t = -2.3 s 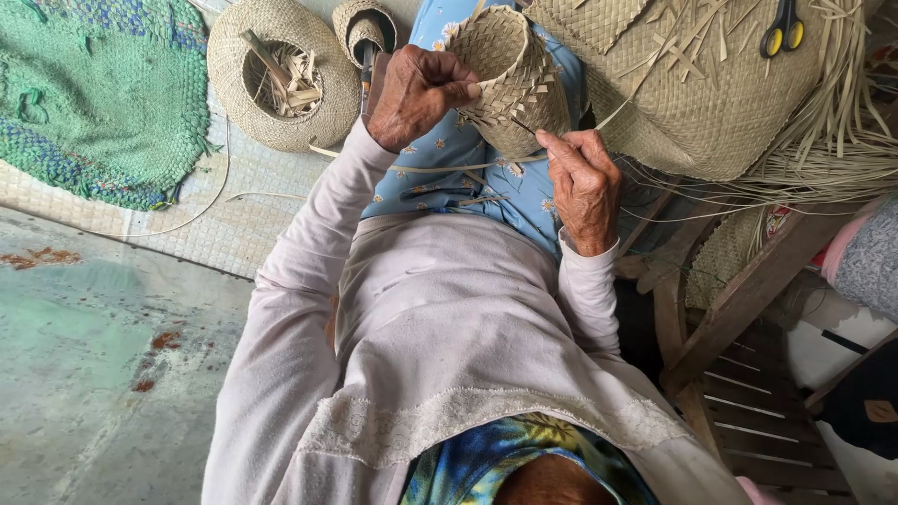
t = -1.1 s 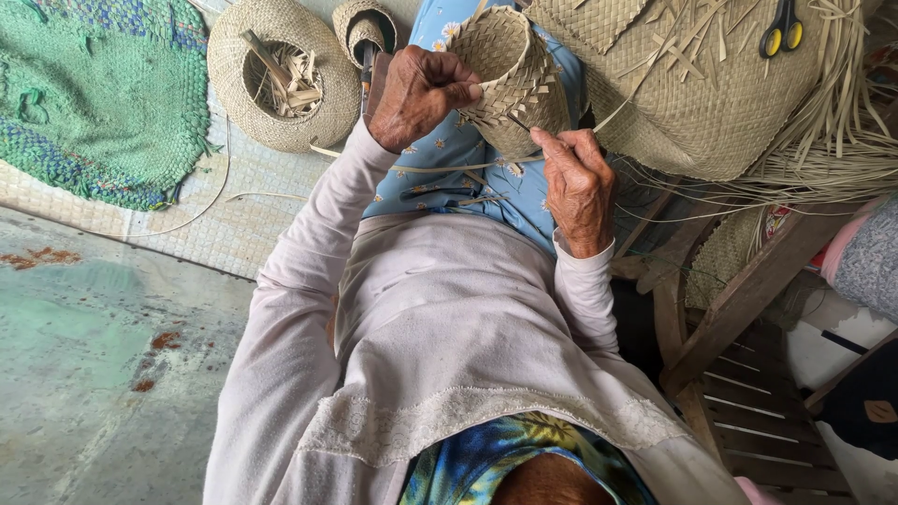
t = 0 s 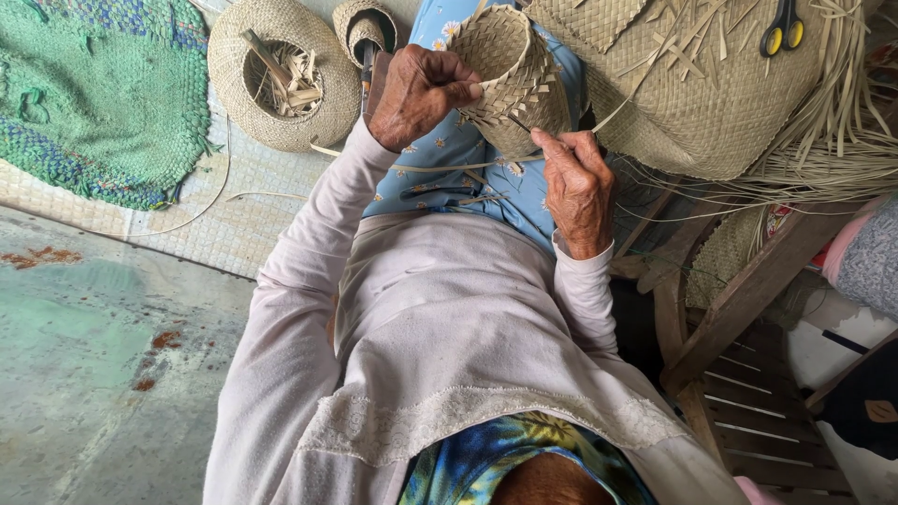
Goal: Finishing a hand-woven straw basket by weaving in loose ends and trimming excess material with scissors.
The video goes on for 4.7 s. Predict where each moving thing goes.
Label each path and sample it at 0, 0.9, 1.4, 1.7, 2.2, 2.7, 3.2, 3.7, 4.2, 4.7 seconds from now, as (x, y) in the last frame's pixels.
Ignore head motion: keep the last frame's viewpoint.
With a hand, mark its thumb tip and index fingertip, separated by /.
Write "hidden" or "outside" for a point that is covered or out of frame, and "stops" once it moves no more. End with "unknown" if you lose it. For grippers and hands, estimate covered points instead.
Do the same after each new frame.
left hand: (480, 88)/(479, 95) (479, 89)/(477, 97) (481, 90)/(478, 98) (481, 89)/(476, 95) (484, 88)/(479, 95) (478, 83)/(478, 93) (490, 85)/(492, 78) (496, 78)/(488, 89) (499, 79)/(490, 89) (497, 79)/(483, 93)

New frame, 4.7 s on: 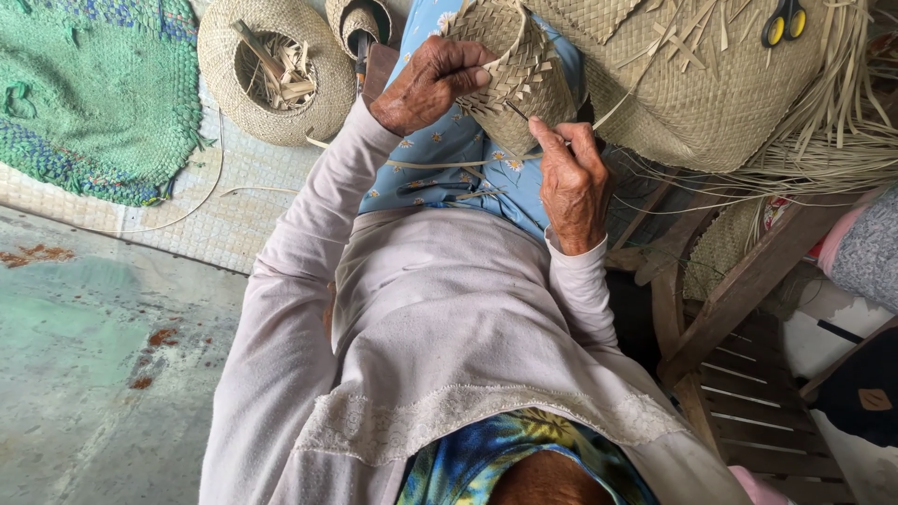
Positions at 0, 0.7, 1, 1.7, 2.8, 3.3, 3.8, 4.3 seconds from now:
left hand: (492, 74)/(478, 88) (489, 75)/(484, 90) (490, 75)/(480, 92) (493, 76)/(490, 90) (493, 82)/(483, 93) (491, 79)/(488, 92) (487, 96)/(506, 75) (485, 93)/(502, 74)
right hand: (559, 138)/(532, 121) (562, 141)/(532, 121) (562, 142)/(532, 122) (547, 122)/(523, 115) (523, 122)/(522, 118) stops

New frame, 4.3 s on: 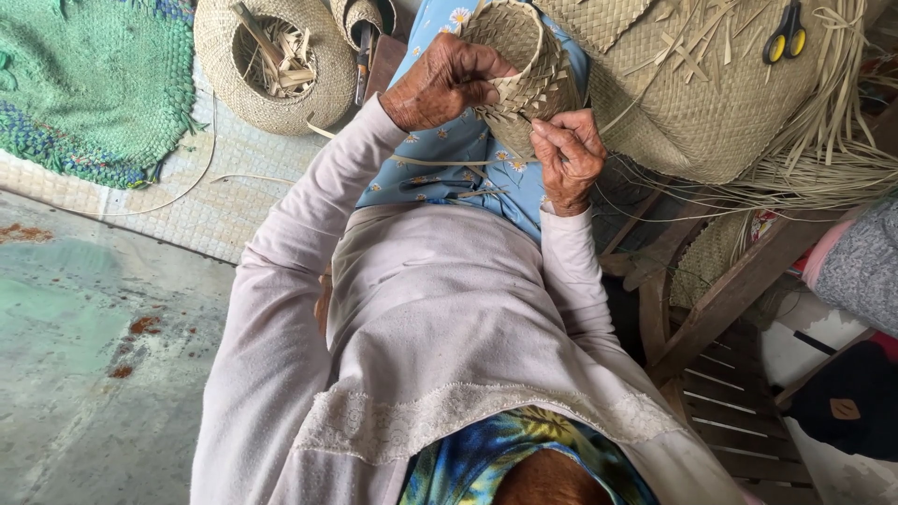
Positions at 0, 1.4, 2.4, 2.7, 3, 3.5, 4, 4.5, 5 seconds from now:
left hand: (498, 94)/(516, 75) (501, 90)/(503, 89) (494, 95)/(508, 78) (488, 97)/(504, 77) (492, 92)/(485, 93) (493, 94)/(480, 95) (497, 95)/(461, 86) stops
right hand: (536, 127)/(537, 122) (529, 126)/(528, 119) (523, 141)/(521, 129) (532, 139)/(530, 132) (551, 145)/(550, 138) (560, 135)/(549, 123) (569, 118)/(549, 120) (572, 123)/(555, 119) (567, 121)/(546, 119)

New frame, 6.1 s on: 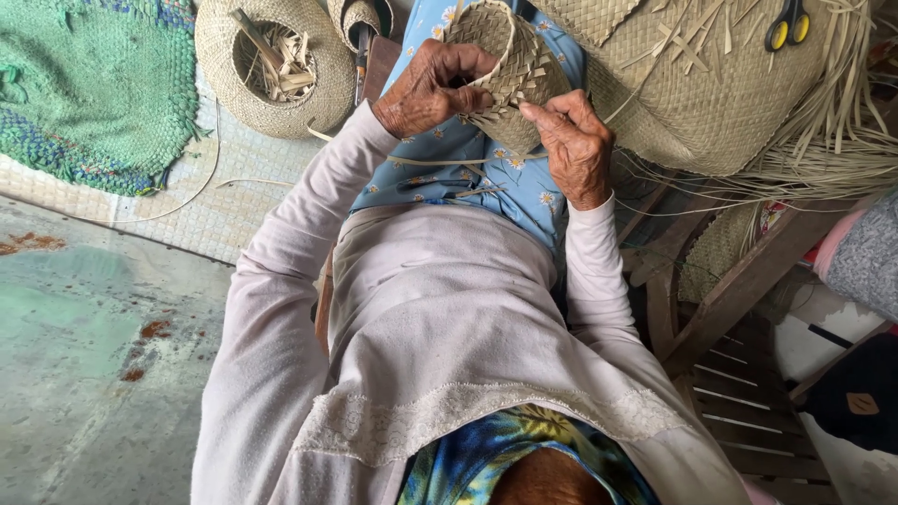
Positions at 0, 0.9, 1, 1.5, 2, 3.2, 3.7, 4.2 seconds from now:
wooden-handled metal weaving tool: (543, 118) (535, 121) (534, 122) (538, 123) (533, 124) (532, 126) stops
left hand: (493, 100)/(501, 88) (487, 98)/(488, 92) (488, 98)/(493, 90) (490, 97)/(504, 87) (484, 89)/(455, 95) (491, 88)/(459, 94) (497, 93)/(474, 108) (497, 90)/(480, 106)
right hand: (538, 111)/(523, 102) (528, 125)/(516, 112) (526, 125)/(516, 112) (528, 116)/(518, 109) (519, 125)/(518, 113) (519, 123)/(516, 114) (519, 130)/(518, 122) (518, 127)/(511, 118)

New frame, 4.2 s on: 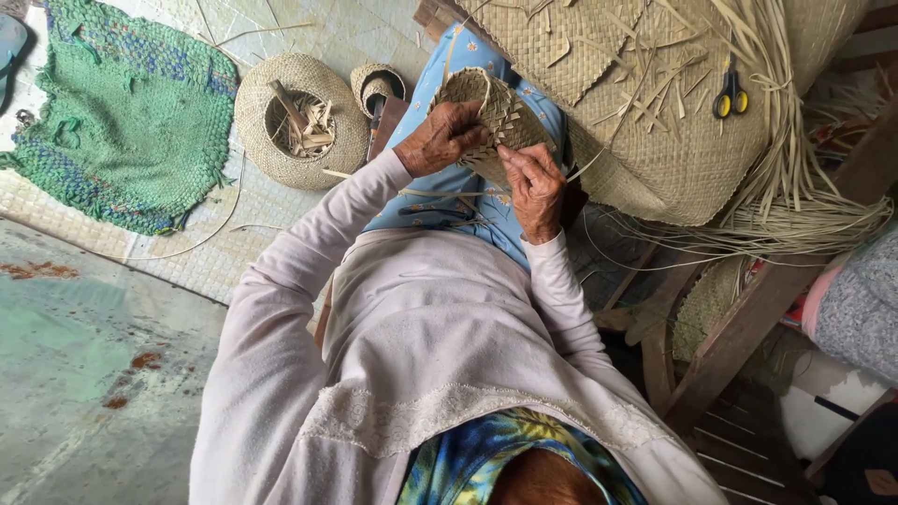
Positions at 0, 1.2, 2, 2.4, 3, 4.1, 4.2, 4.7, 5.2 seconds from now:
left hand: (488, 129)/(473, 142) (487, 154)/(471, 149) (486, 127)/(463, 154) (488, 140)/(458, 160) (486, 164)/(462, 170) (481, 150)/(460, 159) (480, 150)/(459, 158) (484, 162)/(468, 165) (480, 155)/(449, 158)
right hand: (504, 156)/(498, 148) (507, 159)/(501, 148) (508, 159)/(505, 150) (509, 161)/(505, 154) (513, 161)/(509, 155) (536, 158)/(521, 154) (533, 159)/(516, 156) (508, 154)/(503, 149) (518, 150)/(509, 142)

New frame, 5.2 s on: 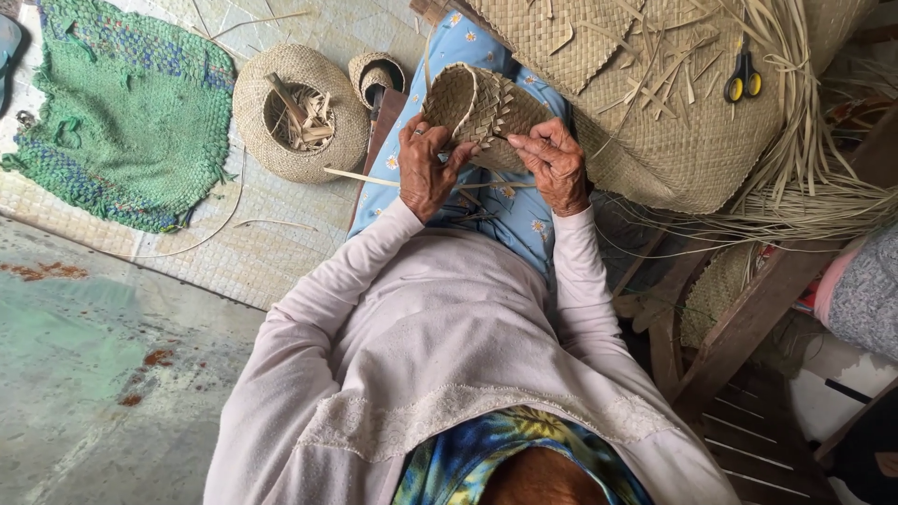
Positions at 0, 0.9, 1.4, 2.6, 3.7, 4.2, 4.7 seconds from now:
small cylindrical woven straw basket: (485, 114) (487, 117) (486, 117) (497, 116) (517, 139) (526, 151) (534, 150)
wooden-handled metal weaving tool: (525, 144) (525, 147) (524, 146) (629, 128) (646, 28) stops
left hand: (480, 148)/(449, 152) (479, 152)/(457, 154) (483, 150)/(458, 152) (487, 126)/(464, 144) (484, 100)/(485, 84) (496, 100)/(488, 110) (516, 84)/(508, 95)
right hand: (519, 143)/(510, 134) (521, 141)/(509, 136) (514, 142)/(507, 136) (625, 125)/(630, 106) (518, 64)/(508, 76) (535, 74)/(534, 95) (553, 76)/(551, 88)

